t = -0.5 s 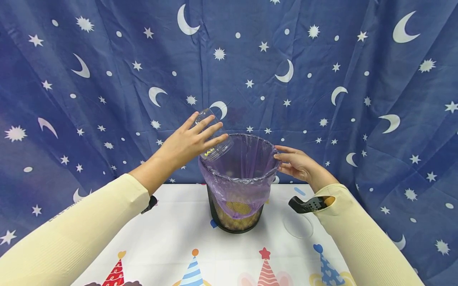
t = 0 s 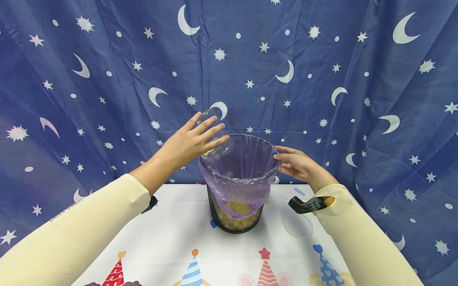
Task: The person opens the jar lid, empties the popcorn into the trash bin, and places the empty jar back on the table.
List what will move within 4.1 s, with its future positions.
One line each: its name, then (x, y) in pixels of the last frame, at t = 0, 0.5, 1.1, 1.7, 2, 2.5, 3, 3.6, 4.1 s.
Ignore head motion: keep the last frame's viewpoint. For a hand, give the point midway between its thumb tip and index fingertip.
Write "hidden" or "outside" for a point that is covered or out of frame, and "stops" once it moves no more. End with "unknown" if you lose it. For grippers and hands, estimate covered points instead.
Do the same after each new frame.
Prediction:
clear plastic jar: (213, 137) (205, 139) (181, 157) (190, 212) (204, 238) (227, 259) (233, 264) stops
left hand: (210, 142) (203, 141) (176, 154) (183, 207) (197, 234) (220, 260) (224, 265) stops
right hand: (274, 151) (274, 151) (274, 152) (274, 152) (274, 152) (275, 152) (275, 152) (277, 150) (286, 174)

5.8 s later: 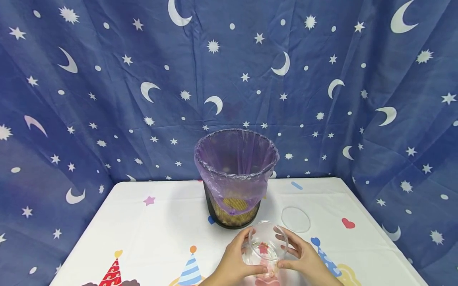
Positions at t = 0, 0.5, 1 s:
clear plastic jar: (266, 249) (278, 233) (280, 227)
left hand: (260, 245) (272, 228) (275, 222)
right hand: (275, 242) (288, 226) (291, 220)

